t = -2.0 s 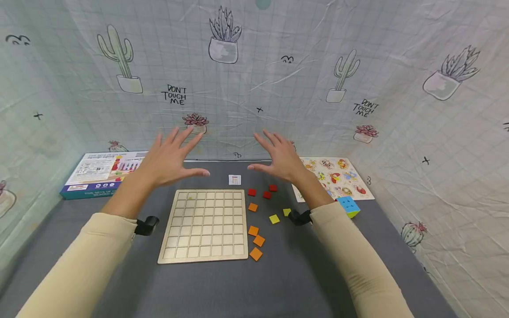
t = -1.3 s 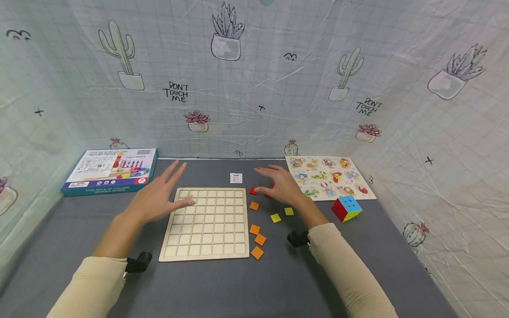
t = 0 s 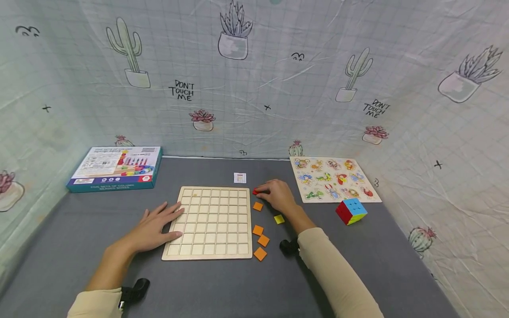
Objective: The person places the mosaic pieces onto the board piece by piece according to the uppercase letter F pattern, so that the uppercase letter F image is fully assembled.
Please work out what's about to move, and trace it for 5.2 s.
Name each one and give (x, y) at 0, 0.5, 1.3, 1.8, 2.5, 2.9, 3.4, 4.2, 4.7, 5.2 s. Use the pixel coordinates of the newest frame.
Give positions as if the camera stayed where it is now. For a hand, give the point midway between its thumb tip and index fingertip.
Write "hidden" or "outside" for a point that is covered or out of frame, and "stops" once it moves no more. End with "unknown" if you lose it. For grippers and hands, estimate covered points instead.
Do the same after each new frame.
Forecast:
red square tile: (256, 191) (259, 187) (256, 187) (240, 193) (211, 199) stops
right hand: (254, 193) (258, 190) (255, 189) (239, 195) (209, 201) (206, 203) (205, 203) (206, 204) (206, 205) (212, 200)

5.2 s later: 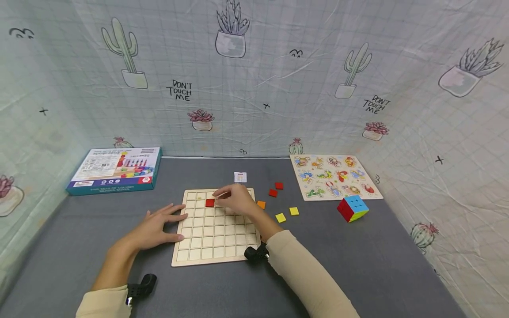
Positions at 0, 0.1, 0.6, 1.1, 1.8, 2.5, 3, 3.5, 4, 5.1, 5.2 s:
red square tile: (273, 193) (273, 193) (273, 192) (272, 192) (272, 193) (271, 183) (249, 190) (226, 199) (219, 202) stops
right hand: (212, 200) (218, 197) (256, 182) (271, 191) (271, 195) (269, 184) (247, 193) (224, 200) (216, 202) stops

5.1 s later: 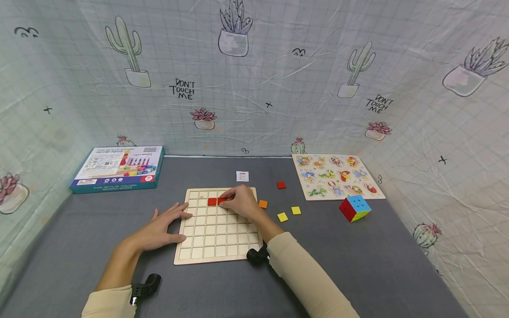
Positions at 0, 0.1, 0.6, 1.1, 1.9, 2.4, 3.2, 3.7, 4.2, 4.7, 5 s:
red square tile: (281, 185) (281, 185) (281, 185) (281, 185) (281, 185) (281, 185) (280, 188) (280, 188) (263, 187) (246, 191) (238, 194)
right hand: (218, 202) (218, 203) (218, 203) (220, 201) (258, 186) (274, 183) (276, 188) (273, 191) (260, 189) (244, 193) (235, 196)

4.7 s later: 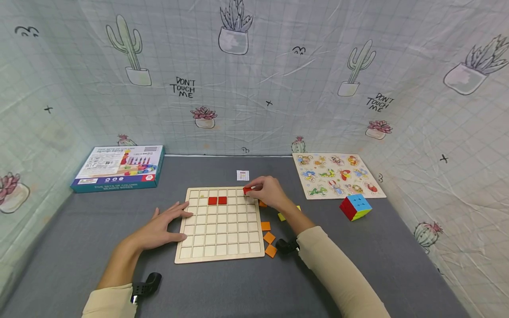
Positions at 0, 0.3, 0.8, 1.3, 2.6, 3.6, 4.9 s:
red square tile: (247, 190) (238, 193) (232, 198) stops
right hand: (244, 192) (236, 195) (229, 199) (228, 201) (228, 202) (258, 194) (262, 204)

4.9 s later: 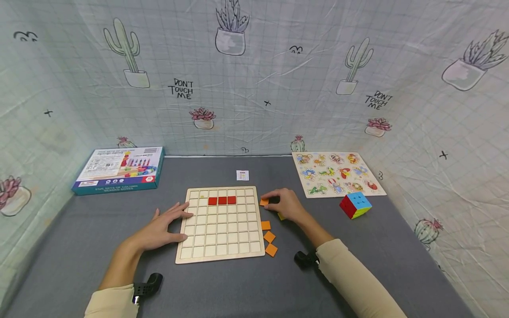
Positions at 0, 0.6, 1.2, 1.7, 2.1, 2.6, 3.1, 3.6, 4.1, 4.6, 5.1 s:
orange square tile: (264, 202) (266, 200) (253, 196) (230, 200) (216, 203) (212, 207) stops
right hand: (261, 204) (263, 200) (251, 197) (229, 201) (213, 206) (208, 209) (208, 211) (208, 211) (209, 212) (211, 210) (231, 199)

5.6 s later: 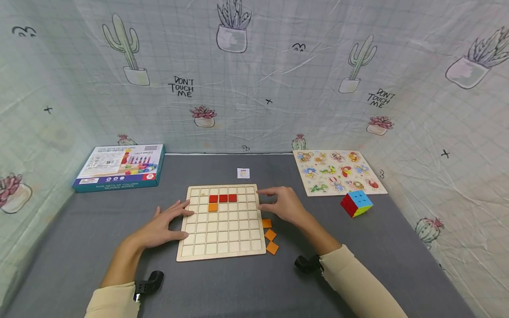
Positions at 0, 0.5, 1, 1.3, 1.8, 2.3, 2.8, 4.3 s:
orange square tile: (266, 223) (266, 223) (266, 223) (267, 224) (268, 225) (271, 219) (265, 215) (211, 216)
right hand: (256, 201) (262, 217) (263, 225) (263, 227) (264, 228) (268, 219) (263, 216) (209, 217)

